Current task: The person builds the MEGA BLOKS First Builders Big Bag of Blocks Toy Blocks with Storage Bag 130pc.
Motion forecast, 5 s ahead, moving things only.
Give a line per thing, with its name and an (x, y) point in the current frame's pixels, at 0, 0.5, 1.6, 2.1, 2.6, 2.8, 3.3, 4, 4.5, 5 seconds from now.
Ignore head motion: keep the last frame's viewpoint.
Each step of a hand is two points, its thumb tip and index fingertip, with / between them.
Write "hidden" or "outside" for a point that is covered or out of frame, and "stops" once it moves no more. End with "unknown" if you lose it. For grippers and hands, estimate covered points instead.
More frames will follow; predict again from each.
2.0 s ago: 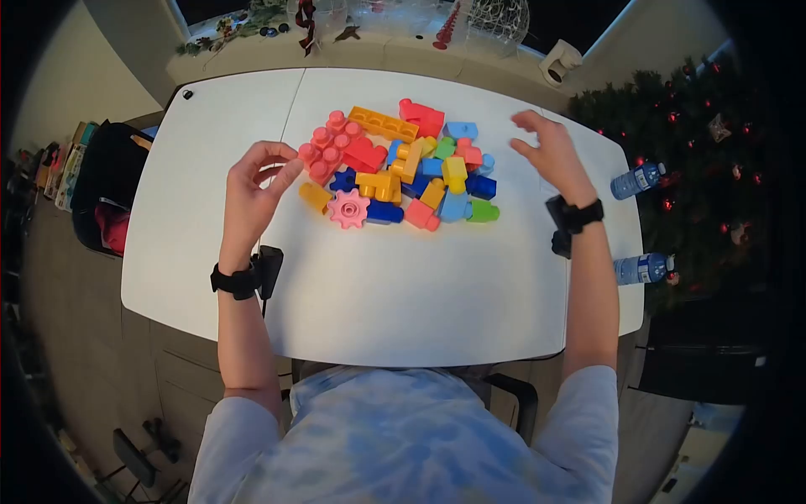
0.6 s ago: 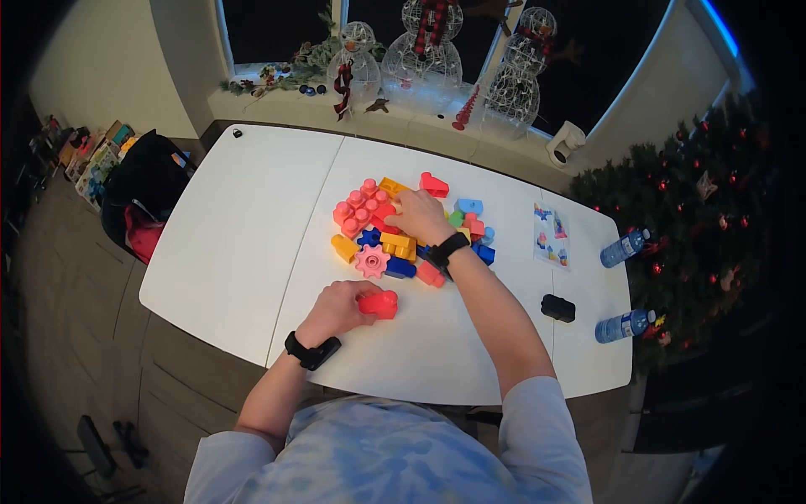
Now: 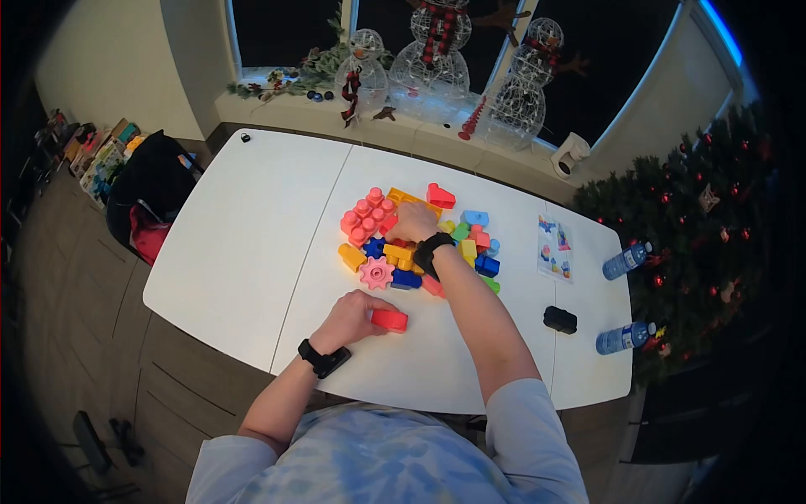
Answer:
red two-stud block: (390, 226) (437, 310) (421, 326) (422, 326) (421, 327) (421, 328) stops
red sloped block: (440, 197) (440, 197) (440, 197) (441, 195) (461, 318) (453, 328) (443, 333) (452, 335) stops
long pink four-stud block: (371, 222) (371, 222) (371, 222) (371, 222) (371, 222) (371, 222) (371, 222) (371, 222) (379, 218) (397, 230)
left hand: (385, 330)/(396, 311) (389, 330)/(397, 310) (397, 332)/(400, 311) (397, 334)/(403, 312) (397, 335)/(401, 314) (397, 335)/(399, 312) (397, 337)/(400, 313) (352, 209)/(343, 200) (365, 227)/(361, 217) (368, 243)/(371, 223)
right hand: (389, 239)/(401, 218) (430, 333)/(440, 289) (457, 190)/(453, 170) (446, 202)/(433, 185) (462, 334)/(452, 305) (451, 345)/(446, 314) (436, 344)/(441, 323) (493, 301)/(498, 298) (515, 297)/(520, 314) (494, 315)/(503, 307)

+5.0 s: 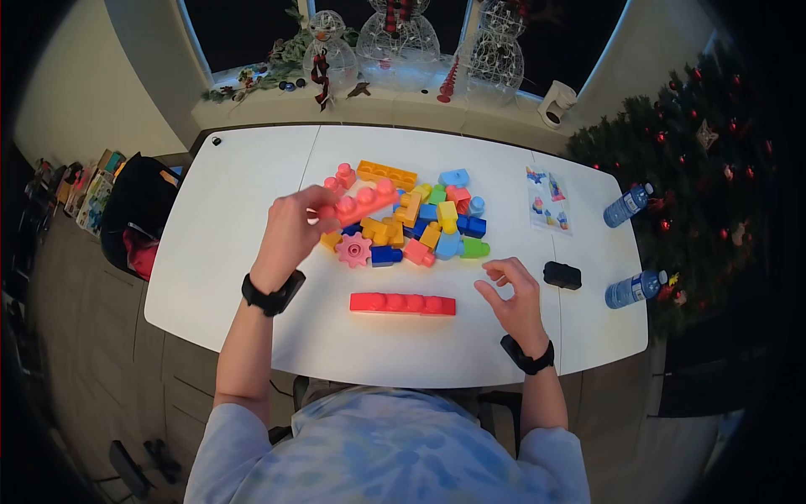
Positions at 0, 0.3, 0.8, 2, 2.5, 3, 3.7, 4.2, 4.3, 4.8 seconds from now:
long pink four-stud block: (360, 203) (403, 296) (405, 303) (404, 304) (404, 304) (402, 309) (406, 307) (407, 306) (408, 306) (409, 298)
long yellow four-stud block: (387, 174) (387, 174) (387, 174) (394, 168) (404, 264) (402, 293) (400, 290) (400, 289) (400, 290) (404, 282)
small pink block: (317, 201) (317, 201) (317, 201) (317, 201) (317, 201) (317, 201) (317, 201) (311, 194) (328, 200) (381, 274)
left hand: (332, 221)/(332, 201) (376, 300)/(381, 280) (385, 310)/(388, 291) (376, 178)/(380, 163) (385, 261)/(393, 260) (383, 277)/(388, 275) (362, 306)/(372, 264) (319, 201)/(306, 189) (328, 208)/(325, 189) (379, 299)/(383, 265)
right hand: (479, 280)/(489, 270) (434, 309)/(436, 272) (429, 312)/(433, 294) (426, 312)/(426, 295) (425, 312)/(430, 296) (420, 319)/(426, 292) (419, 317)/(425, 286) (421, 318)/(426, 280) (421, 316)/(426, 278) (422, 314)/(429, 288)

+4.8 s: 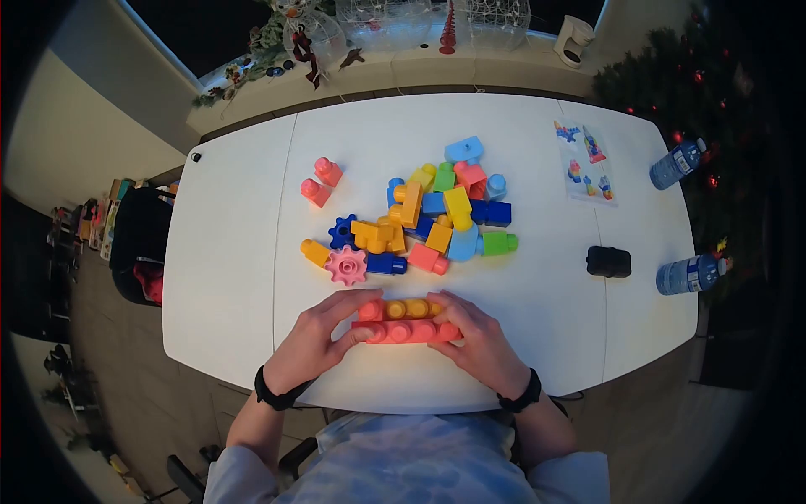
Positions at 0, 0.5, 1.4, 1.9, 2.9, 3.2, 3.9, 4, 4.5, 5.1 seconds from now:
long pink four-stud block: (411, 331) (413, 333) (409, 333) (408, 334) (403, 335) (406, 335) (408, 340) (408, 340) (424, 343) (405, 335)
long yellow four-stud block: (405, 309) (407, 306) (398, 315) (397, 316) (401, 326) (403, 329) (422, 364) stops
small pink block: (427, 260) (427, 260) (419, 255) (421, 256) (390, 315) (393, 312) (393, 317) (393, 317) (392, 321) (393, 312)
small pink block: (315, 193) (315, 193) (315, 193) (315, 193) (315, 193) (315, 193) (305, 186) (332, 202) (424, 305) (416, 312)
left hand: (374, 336)/(374, 293) (385, 343)/(378, 294) (381, 339)/(373, 295) (381, 341)/(373, 295) (381, 341)/(373, 297) (384, 348)/(370, 289) (313, 194)/(298, 180) (337, 213)/(329, 187) (410, 338)/(398, 268) (387, 340)/(386, 296)
right hand: (432, 341)/(438, 311) (438, 343)/(444, 317) (438, 259)/(437, 240) (437, 260)/(436, 241) (397, 312)/(392, 300) (407, 303)/(405, 272) (481, 298)/(484, 271) (471, 293)/(475, 260) (423, 316)/(425, 287) (418, 315)/(417, 300)

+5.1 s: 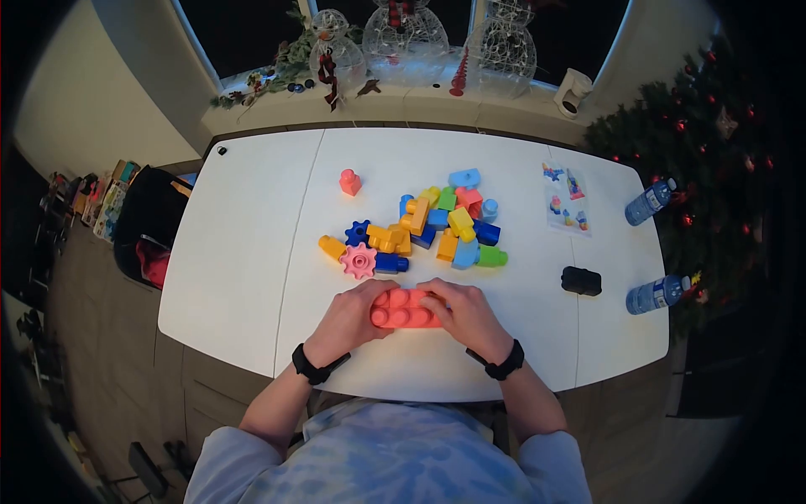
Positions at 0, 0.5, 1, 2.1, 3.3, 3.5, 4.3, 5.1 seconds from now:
long pink four-stud block: (408, 318) (411, 320) (411, 320) (410, 320) (408, 318) (407, 318) (387, 318) (385, 321)
small pink block: (350, 183) (350, 183) (352, 179) (439, 298) (442, 296) (442, 297) (419, 296) (433, 294)
yellow two-stud block: (382, 238) (382, 238) (382, 238) (382, 238) (379, 242) (386, 248) (394, 304) (401, 304)
left hand: (390, 323)/(395, 284) (389, 327)/(386, 250) (354, 183)/(348, 168) (390, 327)/(387, 283) (387, 327)/(383, 287) stops
right hand: (421, 300)/(421, 287) (436, 291)/(440, 266) (465, 284)/(471, 262) (446, 304)/(444, 278) (386, 235)/(363, 229) (386, 244)/(369, 233) (390, 325)/(385, 280) (399, 326)/(385, 281)

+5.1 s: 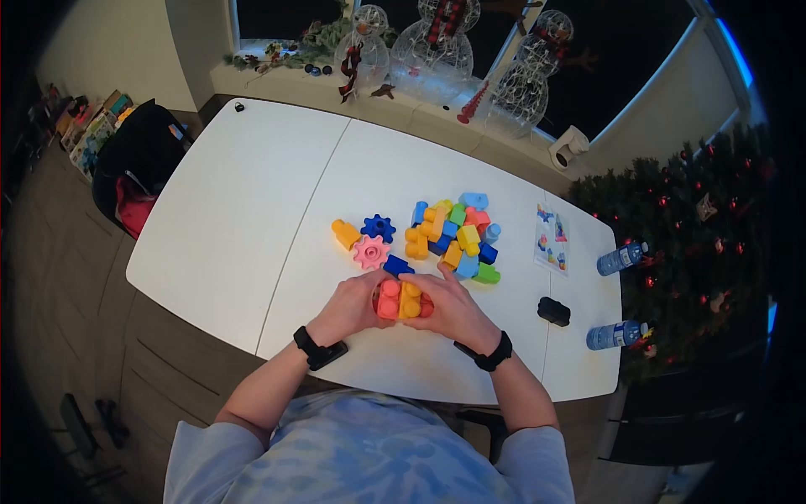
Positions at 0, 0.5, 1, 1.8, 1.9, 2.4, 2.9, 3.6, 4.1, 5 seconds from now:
long pink four-stud block: (397, 312) (423, 316) (421, 315) (419, 319) (420, 321) (419, 323) (418, 325) (417, 325) (413, 325) (419, 329)
yellow two-stud block: (433, 223) (433, 221) (437, 282) (431, 302) (432, 303) (432, 304) (432, 304) (432, 306) (431, 315) (437, 311)
small golden yellow block: (452, 256) (452, 256) (452, 256) (452, 256) (452, 256) (452, 256) (454, 253) (444, 256) (403, 278) (398, 290)
lemon yellow block: (469, 239) (469, 239) (469, 239) (469, 239) (469, 239) (467, 239) (434, 275) stops
left hand: (391, 317)/(391, 280) (392, 319)/(393, 280) (394, 319)/(393, 279) (393, 318)/(394, 278) (392, 319)/(393, 279) (393, 319)/(393, 280) (392, 320)/(392, 280) (393, 322)/(393, 281) (395, 320)/(390, 270) (344, 259)/(350, 227)
right hand: (407, 320)/(403, 275) (428, 229)/(423, 197) (433, 305)/(429, 262) (422, 324)/(425, 279) (425, 321)/(428, 278) (459, 245)/(473, 224) (450, 264)/(457, 236) (442, 268)/(445, 243) (406, 284)/(402, 262) (446, 266)/(455, 231)

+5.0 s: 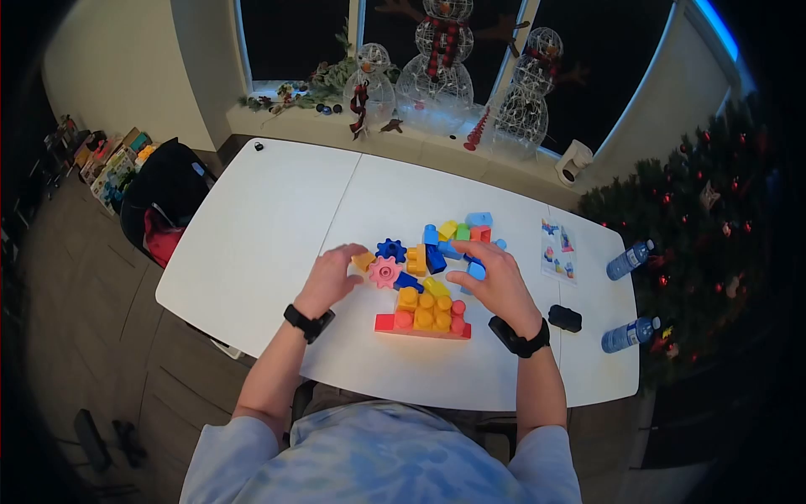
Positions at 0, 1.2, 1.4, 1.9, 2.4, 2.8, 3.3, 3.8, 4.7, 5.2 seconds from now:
red sloped block: (466, 331) (472, 328) (471, 328) (472, 324) (471, 326) (471, 326) (469, 326) (467, 330) (429, 348) (386, 281)
long pink four-stud block: (428, 333) (432, 331) (432, 331) (434, 329) (432, 331) (431, 331) (431, 329) (430, 332) (386, 341) (345, 286)
yellow two-stud block: (424, 314) (426, 312) (425, 313) (427, 310) (426, 313) (425, 312) (425, 312) (424, 319) (379, 327) (333, 270)
yellow two-stud block: (443, 315) (444, 314) (444, 315) (445, 311) (444, 313) (444, 314) (444, 312) (442, 321) (399, 333) (354, 269)
yellow two-stud block: (416, 260) (416, 260) (416, 260) (416, 260) (416, 260) (416, 259) (437, 253) (437, 299) (396, 312) (340, 249)
small golden yellow block: (407, 299) (409, 300) (409, 301) (409, 299) (409, 300) (407, 300) (408, 299) (408, 299) (365, 303) (313, 252)
small golden yellow block: (363, 262) (462, 305) (462, 305) (461, 303) (460, 305) (460, 306) (461, 305) (448, 311) (422, 323) (366, 249)
pink gear block: (384, 271) (384, 271) (384, 271) (384, 271) (384, 271) (384, 271) (384, 271) (384, 271) (384, 271) (419, 292)
dark blue gear block: (390, 251) (390, 251) (390, 251) (390, 251) (390, 251) (390, 251) (390, 251) (390, 251) (390, 251) (424, 260)
small dark blue block: (408, 282) (408, 282) (408, 282) (408, 282) (408, 282) (408, 282) (408, 282) (408, 282) (408, 282) (446, 315)
left hand: (360, 278)/(364, 249) (421, 333)/(421, 287) (421, 332)/(421, 290) (421, 333)/(418, 292) (421, 334)/(420, 282) (417, 332)/(417, 284) (417, 332)/(416, 286) (417, 331)/(415, 287) (369, 341)/(372, 300) (333, 293)/(324, 251)
right hand: (448, 274)/(455, 244) (463, 312)/(465, 291) (461, 314)/(461, 288) (462, 310)/(463, 283) (461, 272)/(460, 241) (418, 271)/(406, 243) (431, 270)/(431, 239) (431, 301)/(440, 285) (390, 274)/(383, 237) (424, 293)/(399, 281)

